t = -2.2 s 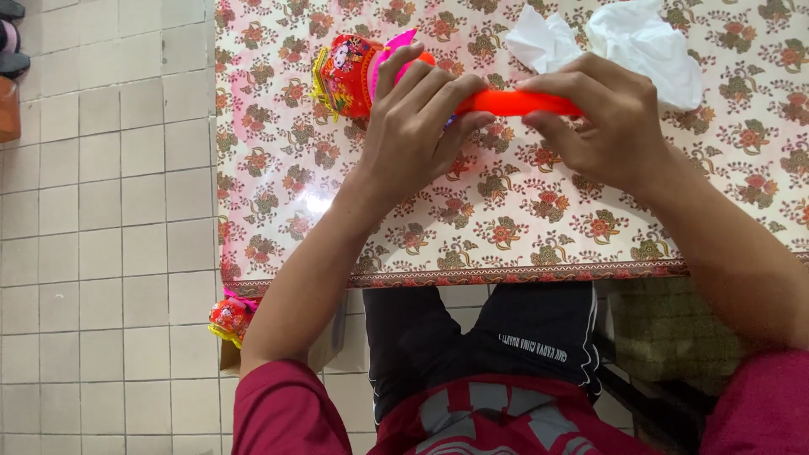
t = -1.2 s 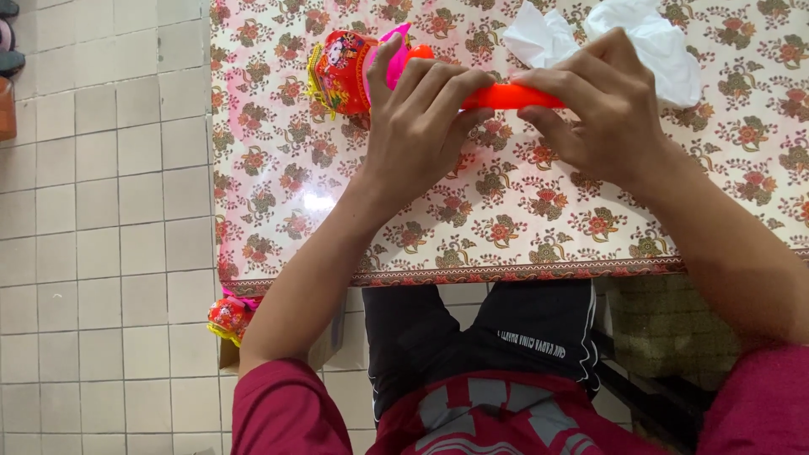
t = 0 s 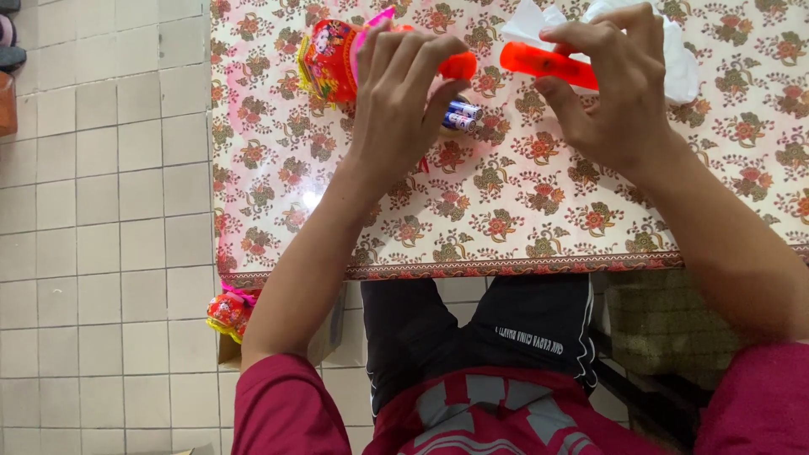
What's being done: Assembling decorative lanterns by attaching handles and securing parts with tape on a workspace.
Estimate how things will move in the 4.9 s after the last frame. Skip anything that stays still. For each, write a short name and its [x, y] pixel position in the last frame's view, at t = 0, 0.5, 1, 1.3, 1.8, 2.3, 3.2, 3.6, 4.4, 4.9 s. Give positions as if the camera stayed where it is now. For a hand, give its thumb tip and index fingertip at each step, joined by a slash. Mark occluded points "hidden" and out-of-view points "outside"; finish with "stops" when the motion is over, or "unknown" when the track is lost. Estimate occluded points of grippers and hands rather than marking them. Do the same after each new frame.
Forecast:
orange handle tube: [554, 66] [539, 70] [459, 68] [437, 61] [467, 72] [487, 94] [435, 66] [455, 70] [477, 89] [466, 78]
orange handle cap: [458, 64] [448, 72] hidden hidden hidden [445, 77] stops
blue and white battery: [464, 109] [464, 109] [464, 109] [461, 107] [549, 26] [529, 71] hidden hidden hidden hidden
blue and white battery: [458, 121] [458, 121] [458, 121] [458, 121] hidden hidden [453, 117] [494, 86] [529, 85] [485, 58]
left hand: [470, 76]/[461, 49] [464, 77]/[464, 43] [461, 68]/[476, 51] [448, 70]/[458, 34] [478, 83]/[484, 39] [492, 108]/[510, 64] [437, 72]/[458, 44] [459, 87]/[475, 51] [488, 103]/[504, 63] [471, 85]/[480, 37]
right hand: [536, 71]/[552, 36] [528, 79]/[535, 54] [508, 106]/[518, 88] [479, 129]/[466, 102] [564, 33]/[568, 13] [544, 67]/[547, 37] [467, 136]/[460, 110] [499, 92]/[497, 77] [547, 88]/[547, 70] [523, 73]/[520, 12]

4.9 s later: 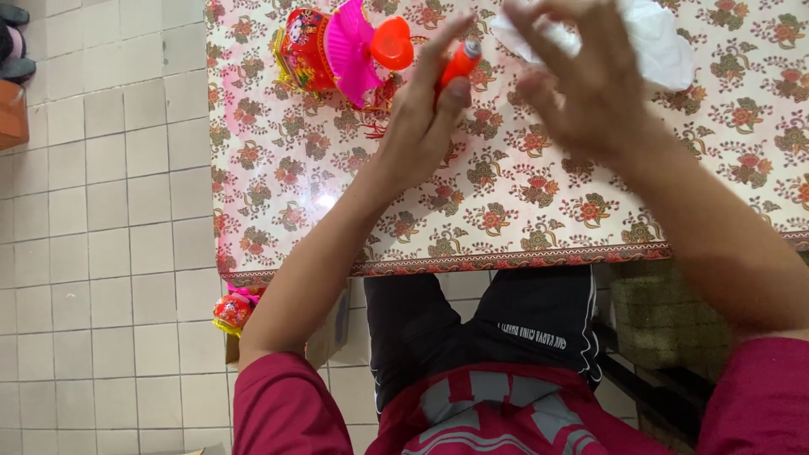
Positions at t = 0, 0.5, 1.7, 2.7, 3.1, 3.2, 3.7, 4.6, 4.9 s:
red lantern with pink top and yellow fringe: [321, 51] [321, 51] [321, 51] [392, 28] [397, 27] [401, 23] [411, 18] [421, 14] [423, 8]
orange handle tube: [455, 72] [438, 52] [444, 68] [443, 98] [453, 93] [450, 91] [455, 84] [445, 71] [444, 65]
orange handle cap: [434, 72] [434, 72] [434, 72] [486, 82] [495, 85] [491, 82] [502, 75] [510, 58] [514, 56]
blue and white battery: [470, 51] [449, 30] [464, 52] hidden hidden hidden hidden hidden hidden
white plastic wrapper: [613, 40] [591, 42] [655, 38] stops
left hand: [460, 78]/[467, 30] [435, 65]/[446, 27] [455, 70]/[461, 56] [472, 96]/[476, 70] [477, 98]/[472, 79] [480, 102]/[465, 67] [461, 86]/[463, 65] [443, 65]/[439, 69] [449, 71]/[439, 53]
right hand: [511, 65]/[505, 4] [535, 61]/outside [493, 93]/[464, 76] [490, 88]/[489, 74] [487, 86]/[494, 73] [487, 83]/[495, 72] [493, 77]/[502, 57] [510, 60]/[516, 37] [512, 58]/[518, 35]

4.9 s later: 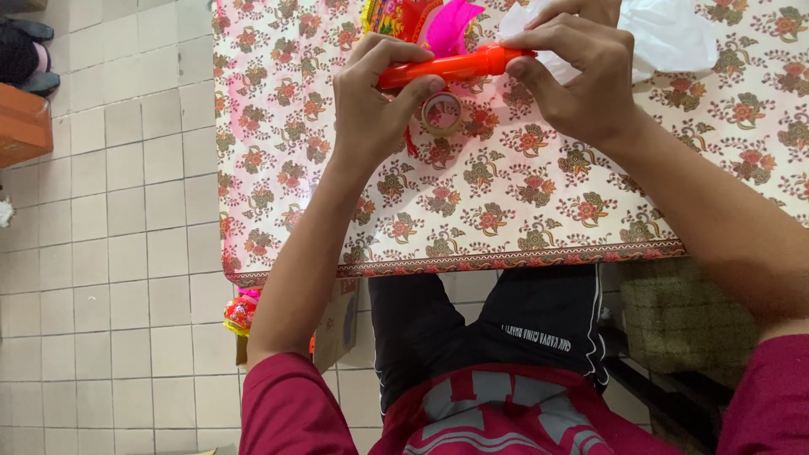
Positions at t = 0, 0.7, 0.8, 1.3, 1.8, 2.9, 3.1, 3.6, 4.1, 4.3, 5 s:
red lantern with pink top and yellow fringe: [412, 16] [426, 19] [425, 19] [427, 21] [428, 26] [459, 36] [477, 56] [505, 43] stops
orange handle tube: [436, 71] [445, 66] [444, 65] [455, 77] [458, 81] [386, 26] [393, 32] [383, 52] [371, 60] [369, 65] [372, 52]
left hand: [441, 76]/[430, 59] [438, 72]/[431, 56] [440, 76]/[431, 55] [453, 91]/[431, 70] [454, 86]/[444, 79] [388, 47]/[401, 44] [388, 53]/[391, 11] [396, 54]/[396, 31] [355, 34]/[387, 49] [359, 47]/[391, 49] [366, 44]/[395, 48]
right hand: [502, 62]/[508, 39] [511, 56]/[516, 33] [511, 54]/[516, 33] [514, 54]/[515, 38] [511, 58]/[513, 46] [498, 87]/[510, 21] [468, 126]/[506, 18] [514, 56]/outside [521, 56]/[527, 3] [521, 55]/[521, 0] [529, 48]/[522, 2]

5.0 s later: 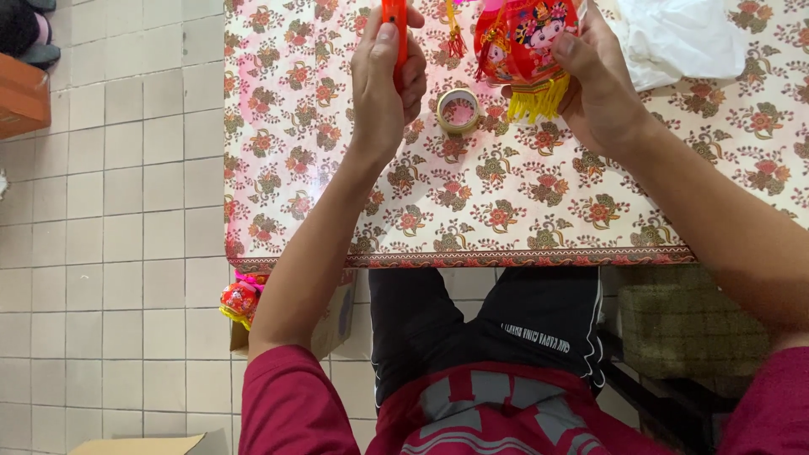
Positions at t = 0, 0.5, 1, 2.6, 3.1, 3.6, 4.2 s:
red lantern with pink top and yellow fringe: [526, 38] [528, 38] [534, 33] [564, 16] stops
orange handle tube: [396, 35] [398, 29] [404, 30] [396, 29] [397, 50] [453, 69] [475, 85]
orange handle cap: hidden hidden hidden hidden [430, 30] [487, 60] [518, 76]
white plastic wrapper: [665, 39] [665, 39] [665, 39] [711, 31] [709, 39] stops
left hand: [391, 26]/[420, 33] [390, 21]/[418, 49] [405, 31]/[428, 38] [408, 38]/[394, 16] [415, 60]/[406, 28] [461, 76]/[463, 51] [489, 95]/[471, 81]
right hand: [559, 40]/outside [557, 41]/outside [572, 30]/outside [531, 39]/outside [542, 50]/outside [490, 76]/[504, 17] [509, 74]/[516, 62]

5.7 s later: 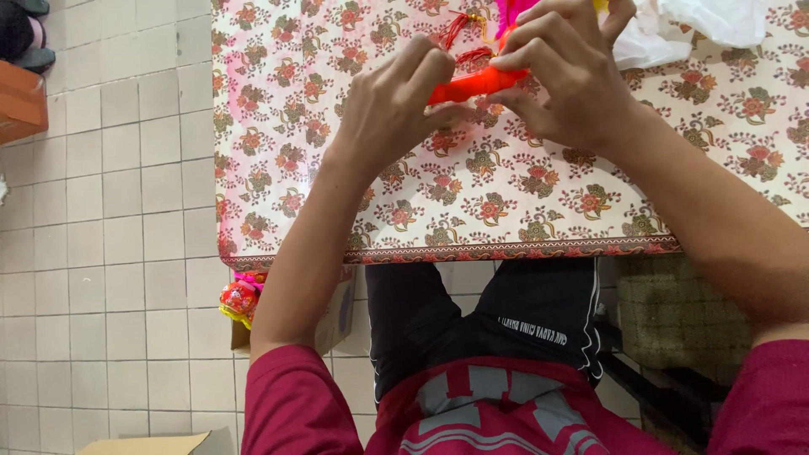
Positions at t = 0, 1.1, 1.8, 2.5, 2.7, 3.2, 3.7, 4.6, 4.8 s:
orange handle tube: [455, 90] [458, 80] [456, 83] [436, 60] [455, 71] [459, 67] [400, 15] [420, 48] [421, 51]
orange handle cap: [503, 78] [506, 69] [510, 70] [489, 93] [478, 111] stops
blue and white battery: hidden hidden hidden [437, 17] [461, 42] [514, 52] [462, 104] hidden hidden
left hand: [473, 104]/[443, 77] [476, 92]/[445, 69] [470, 96]/[441, 74] [432, 55]/[432, 22] [459, 71]/[456, 48] [464, 70]/[474, 52] [404, 26]/outside [461, 53]/[474, 73] [462, 54]/[475, 71]
right hand: [484, 90]/[505, 65] [487, 79]/[510, 55] [487, 83]/[515, 56] [483, 116]/[486, 76] [481, 107]/[485, 63] [517, 41]/[524, 34] [467, 115]/[468, 105] [479, 89]/[458, 81] [485, 84]/[462, 82]

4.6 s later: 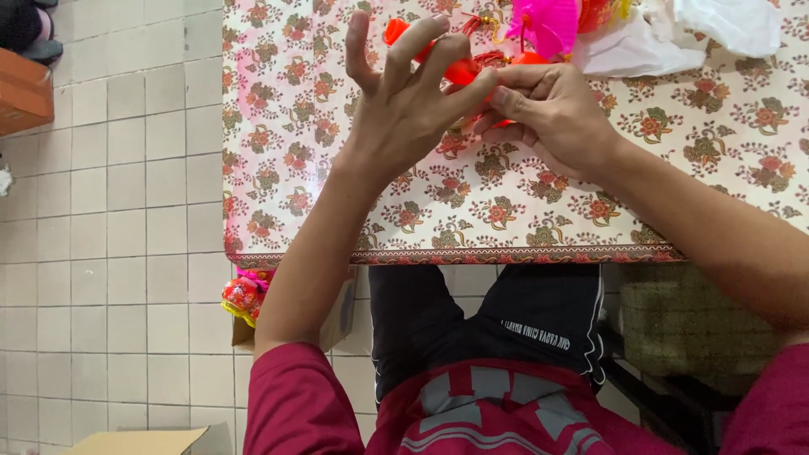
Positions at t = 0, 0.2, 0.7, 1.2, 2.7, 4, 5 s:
orange handle tube: [432, 53] [433, 56] [451, 45] [391, 36] [420, 33] [465, 91] [473, 93]
orange handle cap: [501, 123] [501, 123] [501, 123] [501, 123] hidden [508, 85] [514, 92]
blue and white battery: hidden hidden [492, 102] [497, 63] [446, 90] hidden hidden
left hand: [474, 59]/[486, 79] [474, 60]/[488, 77] [471, 80]/[414, 11] [415, 37]/[348, 23] [435, 40]/[434, 61] [490, 99]/[499, 60] [487, 101]/[496, 72]
right hand: [490, 95]/[469, 87] [497, 91]/[473, 87] [496, 96]/[471, 85] [504, 71]/[502, 58] [463, 129]/[446, 103] [510, 89]/[514, 64] [501, 109]/[509, 85]

